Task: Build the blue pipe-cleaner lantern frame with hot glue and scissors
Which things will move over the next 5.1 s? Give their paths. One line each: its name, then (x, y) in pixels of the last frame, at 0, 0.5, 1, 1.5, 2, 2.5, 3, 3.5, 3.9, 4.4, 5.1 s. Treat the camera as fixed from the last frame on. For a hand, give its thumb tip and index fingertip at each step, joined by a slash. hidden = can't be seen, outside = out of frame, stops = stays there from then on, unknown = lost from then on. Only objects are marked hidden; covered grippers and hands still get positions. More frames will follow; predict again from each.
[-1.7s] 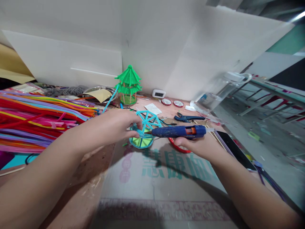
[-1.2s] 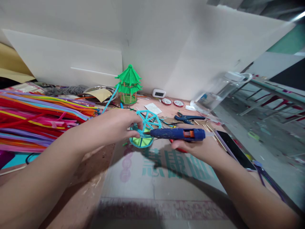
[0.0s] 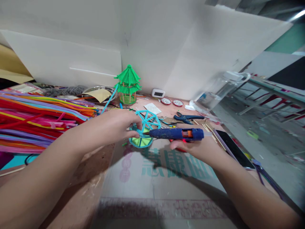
blue pipe-cleaner lantern frame: (144, 129) (144, 129) (143, 129) (144, 129) (144, 129) (144, 129) (143, 128) (143, 129) (141, 129) (141, 126) (140, 123)
dark blue hot glue gun: (174, 134) (175, 134) (175, 134) (175, 133) (176, 135) (182, 132) (187, 129) (187, 129) (185, 130) stops
left hand: (137, 134)/(136, 131) (137, 134)/(136, 132) (137, 133)/(135, 132) (137, 133)/(135, 132) (137, 134)/(134, 132) (137, 134)/(135, 133) (132, 131)/(131, 134) (136, 133)/(136, 133) (131, 134)/(137, 111) unknown

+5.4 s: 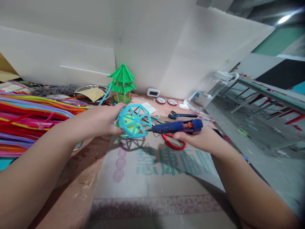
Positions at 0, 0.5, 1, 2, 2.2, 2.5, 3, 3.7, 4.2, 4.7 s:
dark blue hot glue gun: (176, 127) (174, 128) (174, 128) (173, 128) (176, 127) (171, 131) (166, 132) (166, 132) (165, 135) (176, 127)
right hand: (168, 134)/(173, 134) (164, 135)/(171, 133) (164, 136)/(169, 131) (164, 137)/(170, 132) (168, 137)/(172, 132) (165, 142)/(168, 141) (160, 141)/(165, 141) (156, 141)/(165, 138) (155, 147)/(165, 142) (168, 137)/(170, 135)

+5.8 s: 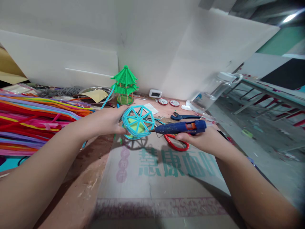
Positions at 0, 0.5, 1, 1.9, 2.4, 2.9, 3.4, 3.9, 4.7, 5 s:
dark blue hot glue gun: (179, 128) (179, 128) (194, 117) (162, 103) stops
right hand: (169, 134)/(171, 132) (169, 134)/(174, 130) (185, 126)/(184, 129) (160, 110)/(165, 104) (180, 101)/(185, 95) (172, 128)/(163, 123) (157, 134)/(150, 137) (162, 124)/(161, 124) (154, 125)/(154, 128) (154, 126)/(153, 128)

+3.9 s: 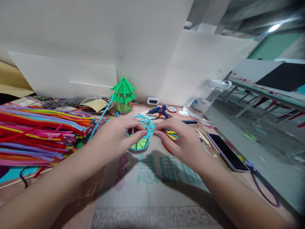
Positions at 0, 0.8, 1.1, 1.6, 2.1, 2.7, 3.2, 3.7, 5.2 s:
blue pipe-cleaner lantern frame: (141, 132) (140, 133) (140, 133) (141, 133) (143, 133) (144, 133) (140, 133) (139, 132) (147, 137)
left hand: (146, 131)/(144, 136) (135, 129)/(135, 131) (134, 129)/(135, 131) (141, 129)/(142, 129) (145, 133)/(143, 134) (144, 133)/(143, 136) (140, 126)/(140, 121) (135, 140)/(124, 116) (141, 156)/(138, 135)
right hand: (156, 131)/(155, 131) (150, 132)/(150, 135) (149, 133)/(149, 135) (156, 126)/(153, 126) (153, 133)/(148, 133) (151, 134)/(148, 135) (156, 129)/(153, 125) (157, 136)/(155, 131) (158, 163)/(154, 162)

